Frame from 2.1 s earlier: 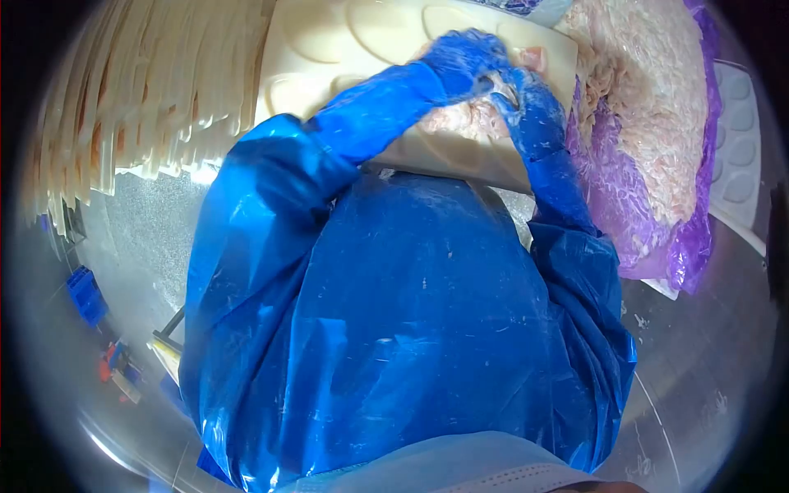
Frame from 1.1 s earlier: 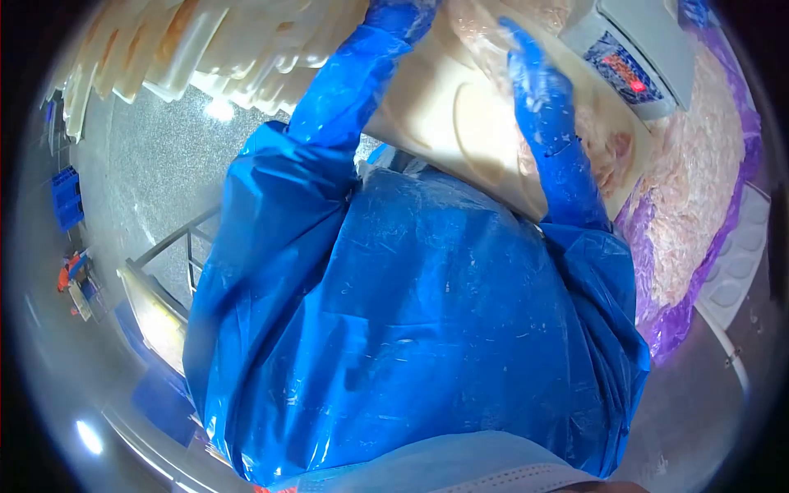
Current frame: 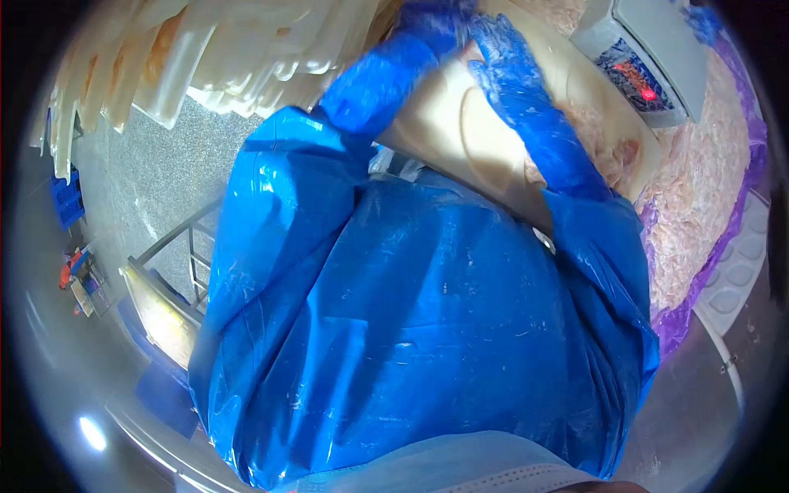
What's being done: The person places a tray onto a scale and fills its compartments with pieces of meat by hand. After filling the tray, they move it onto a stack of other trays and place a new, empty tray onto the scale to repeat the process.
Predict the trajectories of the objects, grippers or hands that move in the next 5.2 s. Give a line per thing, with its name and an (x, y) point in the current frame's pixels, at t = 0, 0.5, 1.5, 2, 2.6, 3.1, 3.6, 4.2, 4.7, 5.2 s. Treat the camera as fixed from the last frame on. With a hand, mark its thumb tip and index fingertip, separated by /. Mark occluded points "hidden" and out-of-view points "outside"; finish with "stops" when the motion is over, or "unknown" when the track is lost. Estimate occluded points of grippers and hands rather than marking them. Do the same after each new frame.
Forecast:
piece of raw meat: hidden hidden (613, 164) (636, 158) (621, 142) (623, 147) (633, 154) stops
left hand: (466, 11)/outside (519, 38)/outside (603, 154)/(610, 142) (623, 121)/(642, 117) (617, 124)/(631, 124) (623, 123)/(627, 118) (612, 148)/(620, 146) (507, 122)/(520, 108) (549, 164)/(565, 135) (558, 112)/(568, 96)
right hand: (490, 55)/(489, 27) (565, 148)/(567, 125) (611, 177)/(621, 170) (633, 185)/(650, 174) (615, 151)/(631, 143) (610, 187)/(621, 170) (622, 183)/(641, 164) (570, 183)/(573, 175) (556, 198)/(570, 174) (572, 138)/(577, 131)

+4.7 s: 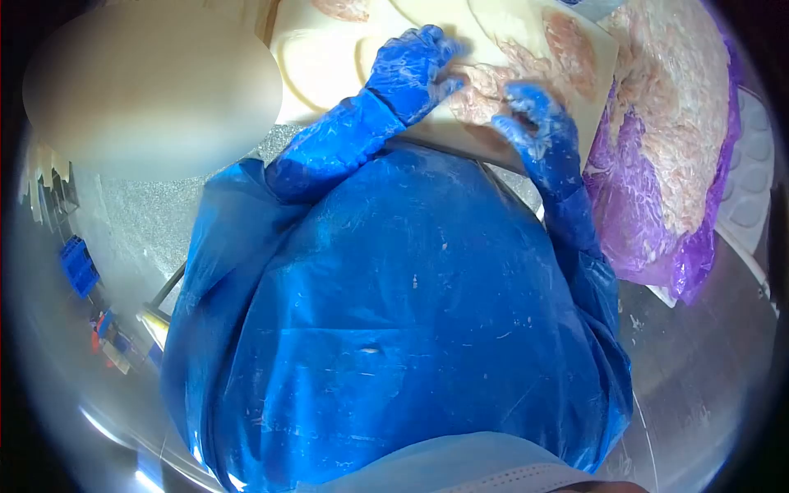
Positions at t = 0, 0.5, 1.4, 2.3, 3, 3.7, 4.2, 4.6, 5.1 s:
piece of raw meat: hidden hidden hidden (545, 20) (520, 20) (511, 20) (525, 25) (513, 24) (495, 27)
left hand: (467, 83)/(474, 46) (442, 20)/(454, 3) (450, 100)/(467, 70) (517, 5)/outside (500, 52)/(516, 34) (472, 10)/(488, 1) (527, 24)/(528, 10) (483, 3)/outside (485, 27)/outside
right hand: (492, 118)/(502, 88) (471, 41)/(479, 34) (547, 83)/(552, 69) (566, 51)/(552, 35) outside (516, 56)/(519, 35) (538, 26)/(543, 13) (577, 36)/(580, 20) (495, 49)/(499, 20)

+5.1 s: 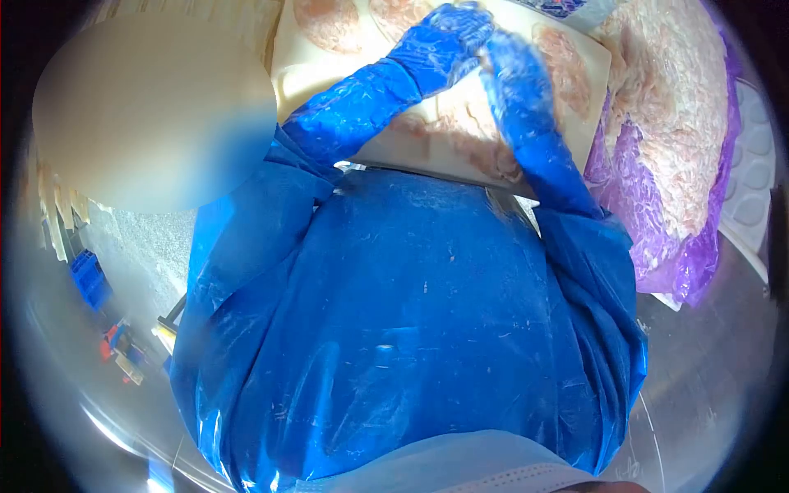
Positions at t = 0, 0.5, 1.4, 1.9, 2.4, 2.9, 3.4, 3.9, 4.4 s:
piece of raw meat: (485, 52) (466, 40) (487, 36) (488, 43) stops
piece of raw meat: hidden hidden hidden hidden (550, 145) (574, 136) (329, 144) (307, 112) (305, 108)
left hand: (475, 51)/(490, 18) (452, 67)/(454, 21) (481, 76)/(488, 32) (551, 145)/(566, 92) (512, 96)/(523, 50) (561, 143)/(568, 111) (315, 159)/(314, 133) (296, 112)/(301, 85) (389, 151)/(377, 107)
right hand: (486, 73)/(488, 43) (478, 62)/(486, 11) (496, 91)/(507, 48) (588, 125)/(607, 97) (563, 143)/(577, 127) (576, 135)/(577, 126) (381, 112)/(367, 98) (350, 125)/(327, 118) (521, 146)/(517, 134)

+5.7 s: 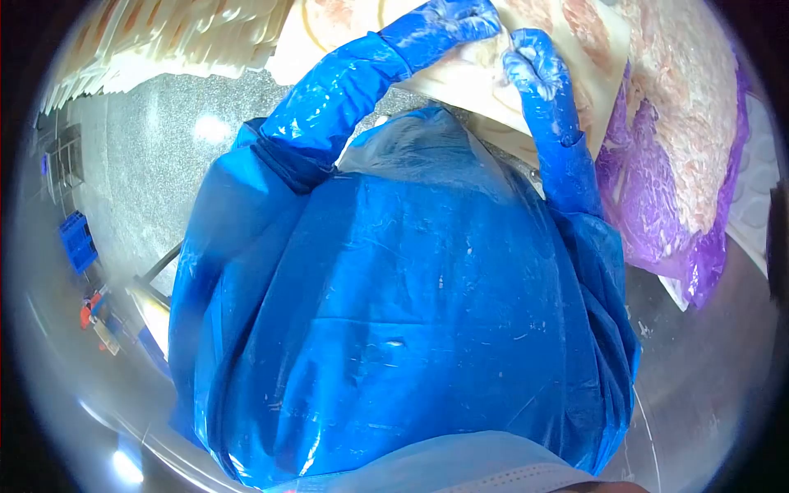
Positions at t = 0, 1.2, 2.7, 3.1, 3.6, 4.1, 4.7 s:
piece of raw meat: (499, 49) (450, 64) (428, 44) (421, 40) (404, 28) stops
left hand: (486, 29)/(495, 33) (412, 102)/(427, 59) (376, 61)/(399, 28) (363, 44)/(389, 12) (471, 73)/(488, 33) (479, 77)/(505, 53) (522, 93)/(546, 57)
right hand: (503, 55)/(504, 46) (471, 66)/(464, 50) (424, 104)/(410, 76) (466, 106)/(459, 73) (500, 81)/(509, 69) (503, 100)/(501, 79) (584, 103)/(590, 94)

